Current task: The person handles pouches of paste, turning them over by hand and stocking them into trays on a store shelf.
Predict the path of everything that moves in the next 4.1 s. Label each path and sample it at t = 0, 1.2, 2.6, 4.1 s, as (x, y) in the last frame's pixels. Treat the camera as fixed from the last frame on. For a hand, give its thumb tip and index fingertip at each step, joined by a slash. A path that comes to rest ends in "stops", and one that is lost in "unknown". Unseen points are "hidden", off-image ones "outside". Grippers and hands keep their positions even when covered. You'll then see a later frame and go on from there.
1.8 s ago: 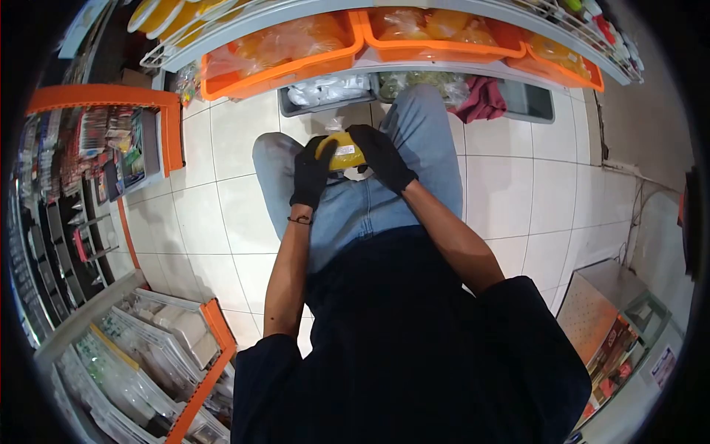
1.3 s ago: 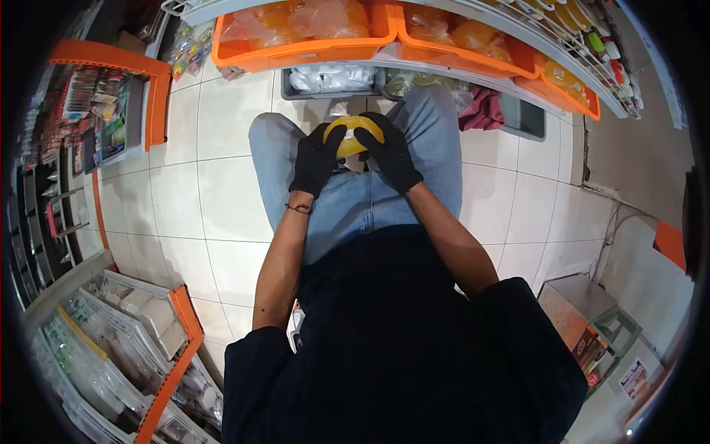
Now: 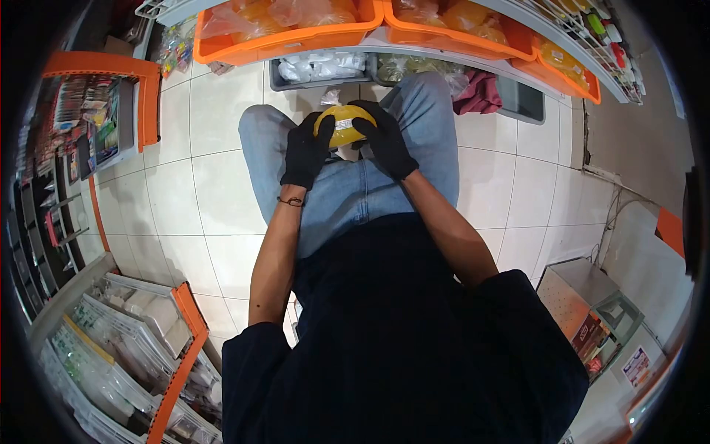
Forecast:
yellow paste pouch: (344, 124) (342, 129) (468, 60) hidden
left hand: (333, 119)/(329, 116) (316, 113)/(326, 122) (320, 117)/(328, 121) (325, 116)/(329, 124)
right hand: (352, 123)/(353, 107) (343, 130)/(341, 121) (487, 57)/(466, 49) outside

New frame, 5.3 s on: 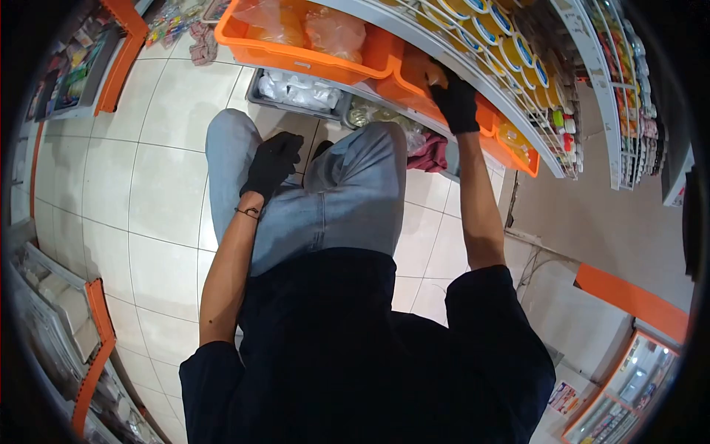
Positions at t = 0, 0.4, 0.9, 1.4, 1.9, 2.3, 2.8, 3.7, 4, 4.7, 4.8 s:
yellow paste pouch: (434, 75) (381, 146) (316, 143) (312, 150) stops
left hand: (300, 140)/(303, 144) (306, 139)/(315, 138) (323, 153)/(313, 130) (317, 149)/(313, 145) (305, 139)/(302, 133) (309, 145)/(304, 140) (312, 146)/(307, 133) (304, 141)/(300, 133) (315, 147)/(307, 138) (310, 142)/(306, 136) (316, 148)/(310, 136)
right hand: (430, 81)/(435, 64) (378, 149)/(397, 127) (336, 145)/(326, 129) (315, 160)/(335, 126) (328, 148)/(319, 140) (322, 152)/(327, 136) (330, 148)/(327, 136) (329, 147)/(323, 138) (333, 145)/(326, 138) (320, 153)/(325, 140) (320, 154)/(325, 142)

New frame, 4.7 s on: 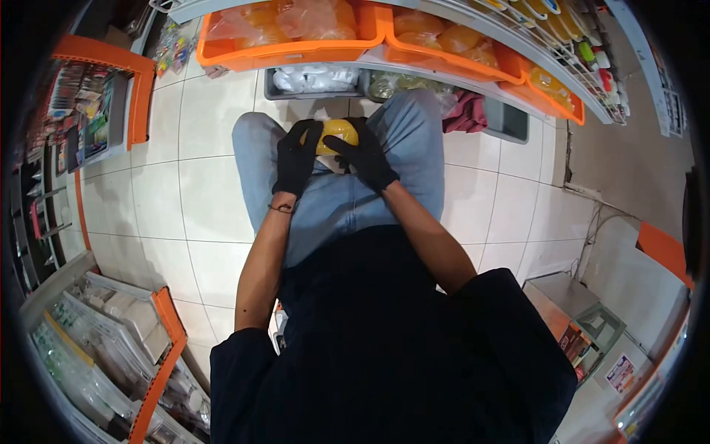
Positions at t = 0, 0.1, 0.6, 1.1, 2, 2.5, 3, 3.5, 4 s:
yellow paste pouch: (333, 137) (330, 134) (331, 137) (332, 137) (329, 136) (334, 139) (420, 100) (466, 39) hidden
right hand: (333, 138)/(338, 124) (333, 139)/(338, 125) (335, 132)/(333, 128) (336, 130)/(334, 127) (351, 127)/(340, 127) (355, 122)/(339, 130) (414, 121)/(418, 97) (468, 57)/(477, 33) (464, 16)/(471, 1)

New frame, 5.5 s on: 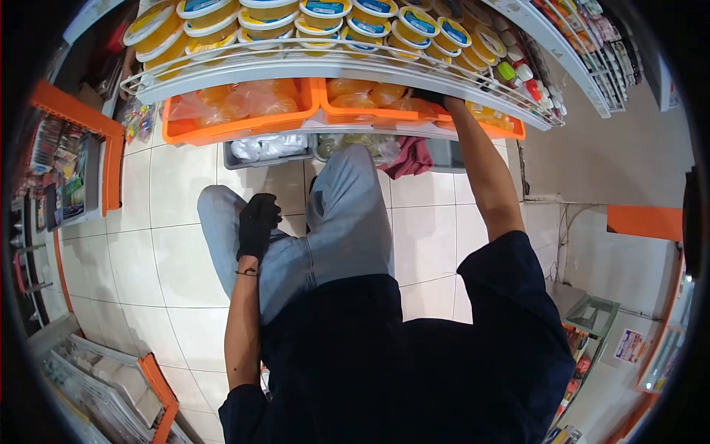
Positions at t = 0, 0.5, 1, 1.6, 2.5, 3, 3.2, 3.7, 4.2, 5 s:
yellow paste pouch: hidden hidden hidden hidden (434, 99) (391, 148) (303, 211) (282, 200) (285, 204) (290, 200)
left hand: (271, 200)/(276, 199) (271, 200)/(276, 198) (273, 200)/(277, 200) (268, 200)/(274, 198) (271, 198)/(276, 197) (273, 194)/(282, 185) (287, 213)/(299, 192) (260, 193)/(289, 192) (277, 197)/(277, 191) (277, 197)/(276, 193)
right hand: (419, 81)/(425, 78) (447, 82)/(449, 72) (427, 81)/(432, 75) (424, 86)/(426, 82) (445, 104)/(445, 98) (415, 148)/(410, 142) (315, 187)/(311, 181) (285, 194)/(285, 169) (290, 197)/(287, 183) (289, 203)/(289, 185)

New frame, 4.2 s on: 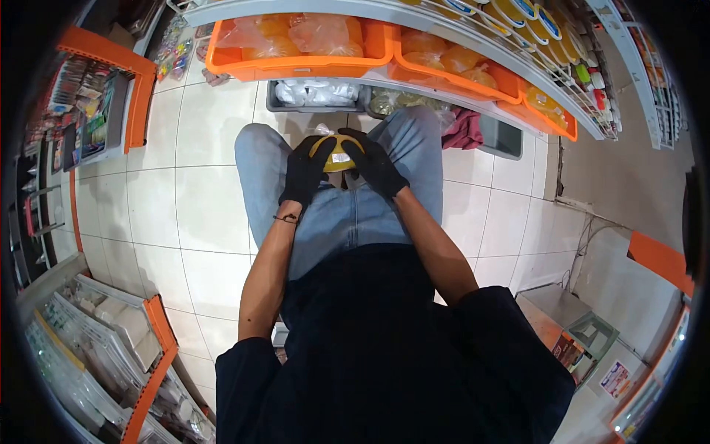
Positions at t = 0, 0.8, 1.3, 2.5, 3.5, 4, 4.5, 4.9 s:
right hand: (345, 146)/(342, 130) (343, 152)/(344, 133) (346, 145)/(345, 131) (352, 138)/(342, 136) (333, 163)/(335, 140) (344, 142)/(337, 138) (347, 145)/(343, 137) (354, 140)/(346, 136)

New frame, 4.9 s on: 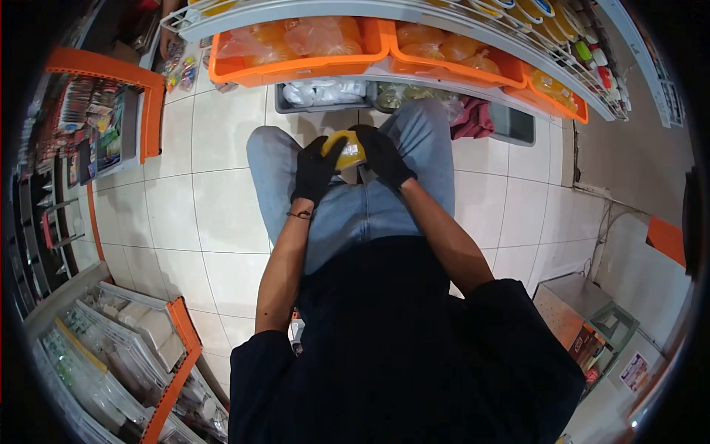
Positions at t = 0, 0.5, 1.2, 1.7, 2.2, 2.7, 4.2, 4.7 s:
yellow paste pouch: (345, 150) (345, 150) (347, 152) (359, 154) (519, 92) hidden hidden hidden
left hand: (339, 139)/(338, 140) (328, 139)/(330, 133) (320, 142)/(322, 135) (337, 150)/(332, 144) (316, 129)/(339, 140) (321, 133)/(340, 143) (334, 153)/(338, 147) (332, 155)/(334, 142)
right hand: (360, 136)/(353, 132) (355, 139)/(352, 132) (358, 140)/(356, 135) (368, 154)/(356, 137) (525, 98)/(518, 89) (486, 44)/(495, 40) (484, 21)/(491, 12) (492, 24)/(500, 16)

